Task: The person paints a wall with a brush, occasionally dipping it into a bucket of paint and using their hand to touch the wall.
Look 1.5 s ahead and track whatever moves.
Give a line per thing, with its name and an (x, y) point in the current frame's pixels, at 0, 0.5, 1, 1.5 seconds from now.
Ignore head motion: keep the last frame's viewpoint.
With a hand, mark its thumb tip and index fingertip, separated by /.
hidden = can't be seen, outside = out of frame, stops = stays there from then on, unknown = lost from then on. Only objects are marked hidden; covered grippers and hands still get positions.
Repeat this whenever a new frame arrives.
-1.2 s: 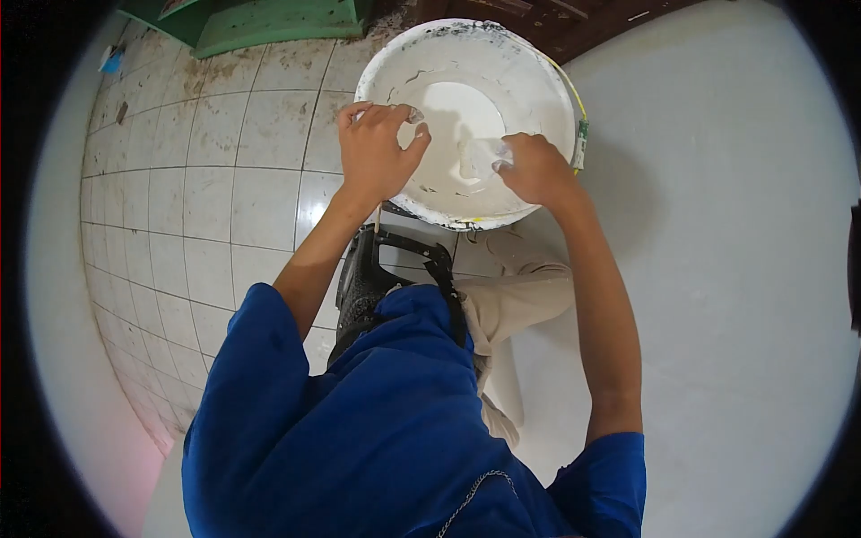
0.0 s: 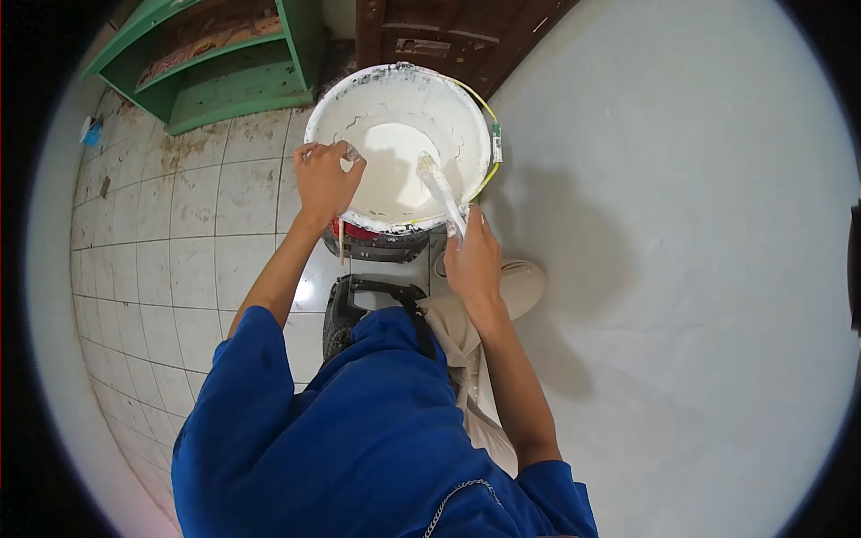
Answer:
wide white paintbrush: (443, 192) (453, 200) (486, 199) (473, 203)
right hand: (455, 234)/(467, 209) (461, 236)/(472, 223) (481, 225)/(475, 230) (472, 229)/(469, 229)

